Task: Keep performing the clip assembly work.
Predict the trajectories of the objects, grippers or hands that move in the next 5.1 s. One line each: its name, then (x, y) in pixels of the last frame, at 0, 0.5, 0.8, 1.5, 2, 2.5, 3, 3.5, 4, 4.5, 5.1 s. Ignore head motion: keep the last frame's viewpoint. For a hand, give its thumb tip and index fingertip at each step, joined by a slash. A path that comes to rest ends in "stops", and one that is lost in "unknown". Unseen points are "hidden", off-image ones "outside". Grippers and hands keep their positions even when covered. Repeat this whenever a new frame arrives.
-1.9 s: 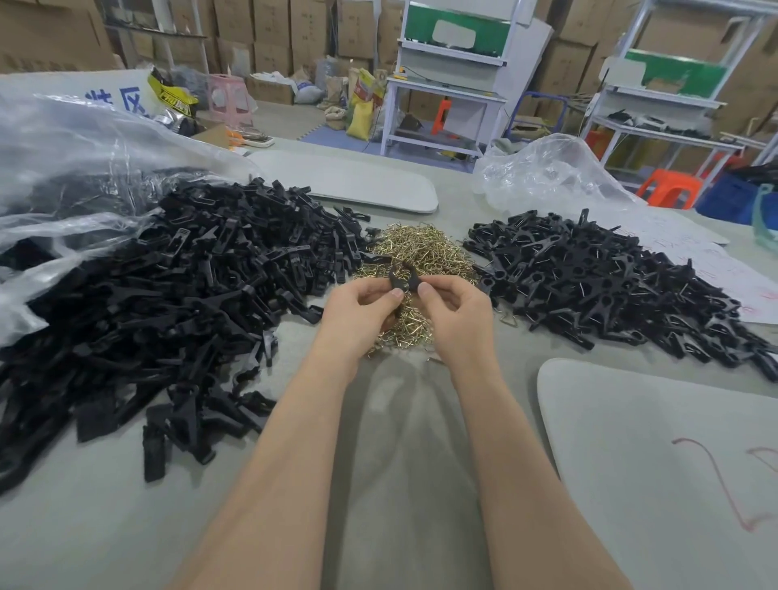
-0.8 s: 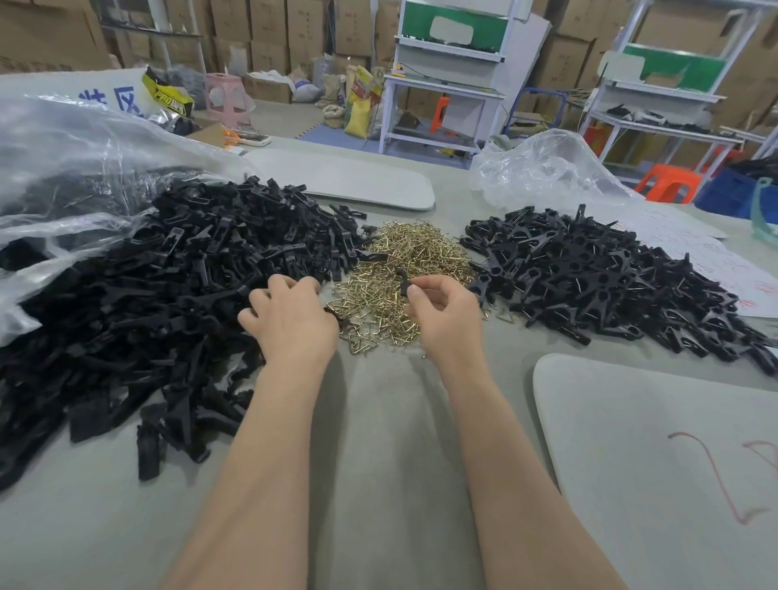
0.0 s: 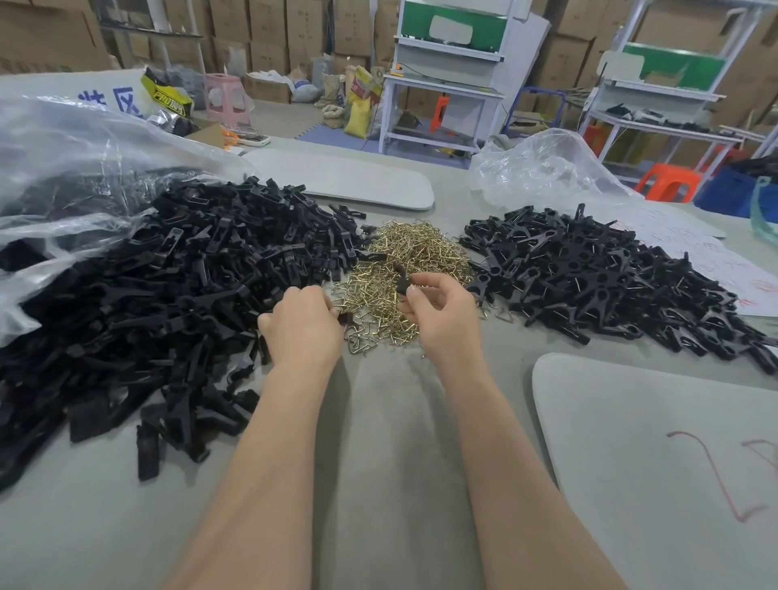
black plastic clip half: (402, 281) (400, 281) (389, 274) (393, 279) (399, 273) (399, 274) (398, 272) (399, 276) (405, 286) (335, 268) (361, 265)
black plastic clip half: (344, 319) (338, 316) (366, 284) (381, 288) (388, 277) (388, 275) (388, 271) (389, 274) (395, 277) (331, 265) (356, 262)
left hand: (323, 303)/(328, 301) (315, 316)/(327, 311) (370, 278)/(362, 278) (380, 288)/(384, 278) (381, 283)/(390, 277) (382, 282)/(385, 274) (388, 282)/(387, 277) (393, 285)/(390, 280) (396, 272)/(400, 272) (343, 261)/(343, 263) (362, 268)/(362, 272)
right hand: (412, 288)/(409, 277) (410, 287)/(407, 278) (391, 286)/(391, 268) (396, 288)/(395, 270) (400, 288)/(396, 269) (402, 286)/(397, 266) (401, 286)/(397, 269) (407, 280)/(399, 265) (405, 280)/(396, 278) (386, 309)/(386, 309) (408, 296)/(400, 299)

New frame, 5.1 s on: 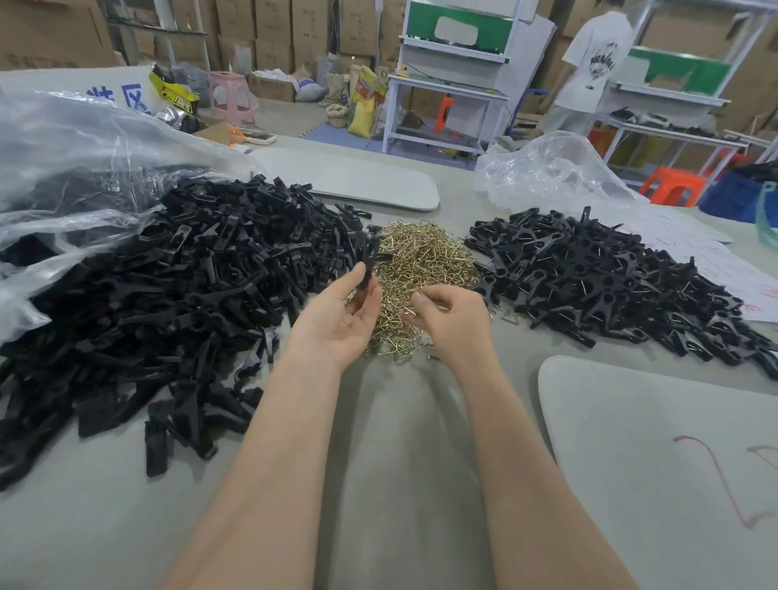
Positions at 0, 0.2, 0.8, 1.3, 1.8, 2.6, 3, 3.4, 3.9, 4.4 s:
black plastic clip half: (368, 264) (370, 269) (375, 268) (376, 268) (388, 271) (399, 286) (402, 291) (410, 300) (423, 311) (444, 309)
black plastic clip half: (363, 262) (367, 266) (372, 264) (372, 263) (378, 267) (390, 279) (393, 282) (405, 287) (422, 299) (438, 298)
brass wire spring: (416, 292) (409, 289) (414, 291) (424, 281) (431, 292) (423, 291) (425, 287) (434, 291) (433, 302) (449, 297)
left hand: (370, 267)/(370, 271) (379, 271)/(377, 272) (380, 272)/(380, 275) (385, 275)/(380, 278) (387, 280)/(379, 272) (397, 293)/(391, 288) (397, 298)/(393, 293) (397, 301)/(398, 286) (413, 312)/(420, 295) (437, 319)/(438, 306)
right hand: (414, 296)/(407, 299) (413, 292)/(405, 287) (427, 294)/(412, 285) (434, 289)/(425, 274) (438, 290)/(431, 281) (431, 296)/(421, 282) (435, 288)/(427, 282) (436, 277)/(439, 281) (439, 293)/(442, 300) (448, 283)/(407, 322)

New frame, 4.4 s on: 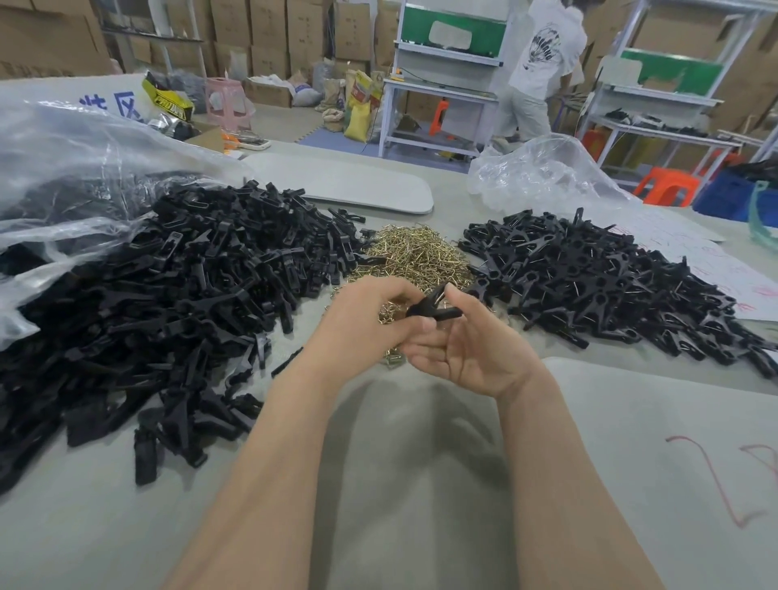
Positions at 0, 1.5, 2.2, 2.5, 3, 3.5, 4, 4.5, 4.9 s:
black plastic clip half: (435, 313) (400, 316) hidden hidden hidden hidden hidden hidden hidden
black plastic clip half: (429, 302) (395, 311) hidden hidden hidden hidden hidden hidden hidden
brass wire spring: (440, 300) (409, 309) hidden hidden hidden hidden hidden hidden hidden
black plastic clip half: hidden hidden (230, 272) (250, 271) (390, 282) (372, 285) (386, 282) (382, 265) (391, 271)
black plastic clip half: hidden hidden hidden hidden (414, 293) (420, 285) (418, 287) (407, 269) (407, 274)
left hand: (428, 322)/(429, 310) (406, 322)/(414, 297) (230, 266)/(229, 252) (254, 264)/(251, 246) (394, 286)/(404, 284) (353, 272)/(355, 266) (382, 295)/(391, 266) (388, 275)/(383, 270) (396, 279)/(394, 276)
right hand: (438, 287)/(398, 326) (408, 315)/(406, 299) (271, 281)/(277, 245) (291, 291)/(289, 277) (400, 294)/(398, 282) (408, 285)/(417, 276) (409, 285)/(402, 264) (418, 276)/(408, 260) (415, 276)/(416, 267)

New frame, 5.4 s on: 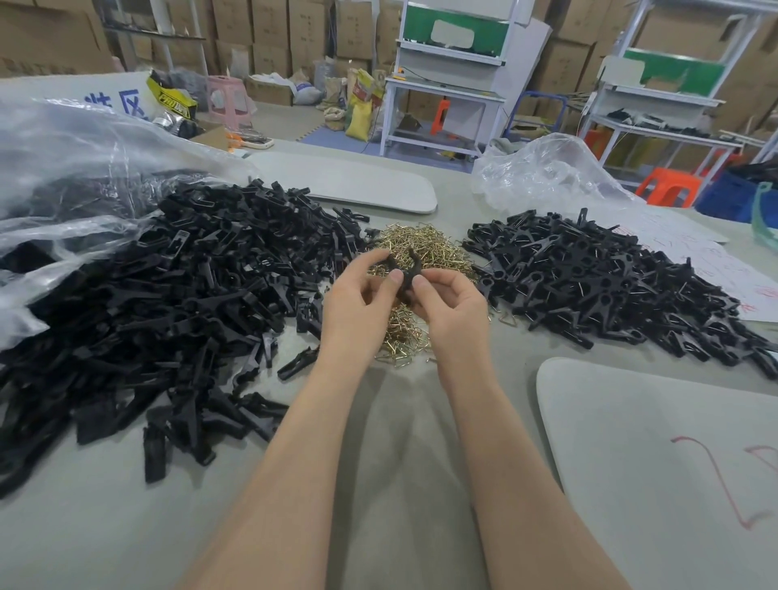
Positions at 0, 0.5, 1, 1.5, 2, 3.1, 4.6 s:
black plastic clip half: (396, 270) (399, 264) (409, 268) (406, 273) (400, 278) (338, 263) (385, 278)
black plastic clip half: (413, 270) (416, 261) (423, 265) (414, 273) (412, 283) (343, 262) (394, 287)
left hand: (393, 271)/(392, 247) (404, 273)/(403, 270) (416, 280)/(413, 279) (403, 269)/(414, 275) (400, 278)/(405, 268) (342, 256)/(341, 256) (392, 295)/(385, 291)
right hand: (415, 279)/(417, 274) (418, 275)/(420, 272) (426, 273)/(425, 264) (423, 277)/(419, 265) (421, 282)/(420, 283) (384, 325)/(386, 308) (429, 293)/(425, 281)

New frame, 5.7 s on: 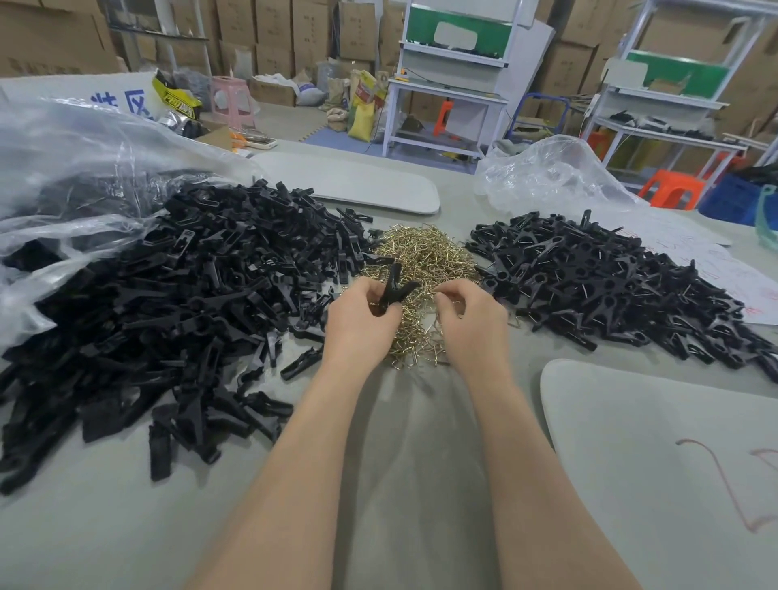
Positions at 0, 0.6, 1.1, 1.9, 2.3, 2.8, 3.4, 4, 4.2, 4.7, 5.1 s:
black plastic clip half: (391, 282) (418, 284) (418, 278) (400, 283) (396, 286) (407, 294) (417, 299) (437, 301) (446, 299) (445, 293) (431, 290)
black plastic clip half: (400, 293) (428, 294) (428, 289) (408, 296) (404, 298) (412, 308) (420, 314) (440, 313) (450, 312) (452, 305) (441, 301)
brass wire spring: (435, 294) (436, 296) (431, 301) (443, 277) (426, 298) (435, 299) (430, 305) (448, 305) (456, 301) (457, 295) (437, 295)
left hand: (397, 298)/(392, 292) (424, 305)/(422, 296) (426, 299)/(424, 287) (401, 301)/(400, 286) (393, 302)/(397, 290) (399, 308)/(402, 292) (402, 312)/(411, 295) (430, 320)/(437, 294) (437, 318)/(445, 291) (449, 308)/(446, 281) (440, 307)/(435, 300)
right hand: (440, 292)/(433, 291) (436, 293)/(427, 291) (429, 297)/(422, 300) (444, 282)/(438, 279) (438, 295)/(424, 292) (446, 284)/(445, 284) (436, 301)/(436, 308) (447, 297)/(424, 307) (459, 285)/(415, 309) (455, 280)/(415, 299) (459, 268)/(413, 306)

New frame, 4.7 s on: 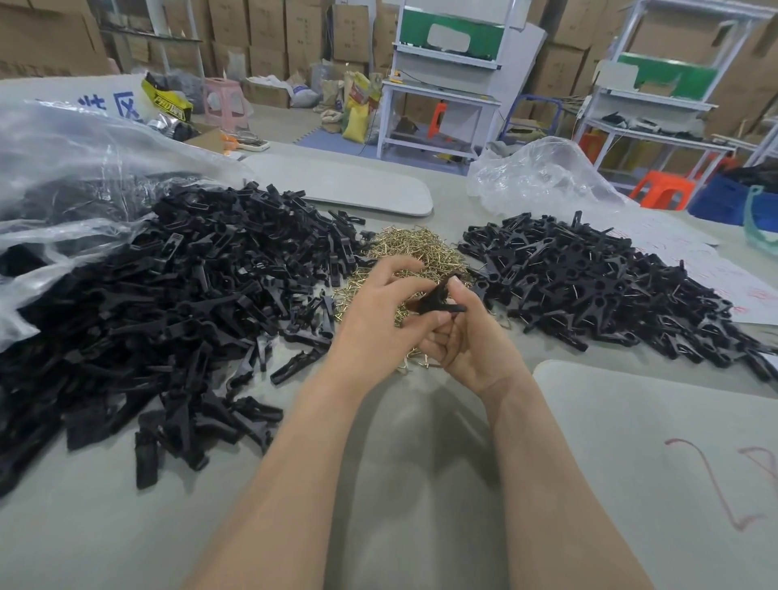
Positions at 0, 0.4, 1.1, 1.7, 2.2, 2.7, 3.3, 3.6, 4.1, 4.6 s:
brass wire spring: (447, 297) (428, 297) hidden hidden hidden hidden hidden hidden hidden hidden
black plastic clip half: hidden hidden (277, 271) (268, 274) (387, 293) (366, 279) (372, 301) (389, 280) stops
black plastic clip half: hidden hidden hidden hidden (396, 298) (397, 280) (381, 284) (403, 277) stops
left hand: (440, 310)/(437, 283) (430, 309)/(426, 301) (275, 254)/(285, 244) (265, 260)/(279, 249) (391, 273)/(391, 276) (374, 271)/(384, 282) (370, 289)/(378, 278) (393, 287)/(393, 275) (384, 284)/(385, 273) (386, 280)/(385, 271)
right hand: (445, 281)/(406, 301) (449, 270)/(404, 308) (359, 304)/(366, 277) (328, 303)/(322, 320) (398, 282)/(392, 287) (410, 289)/(413, 289) (382, 291)/(382, 281) (400, 292)/(394, 286) (402, 289)/(397, 274) (411, 285)/(404, 271)

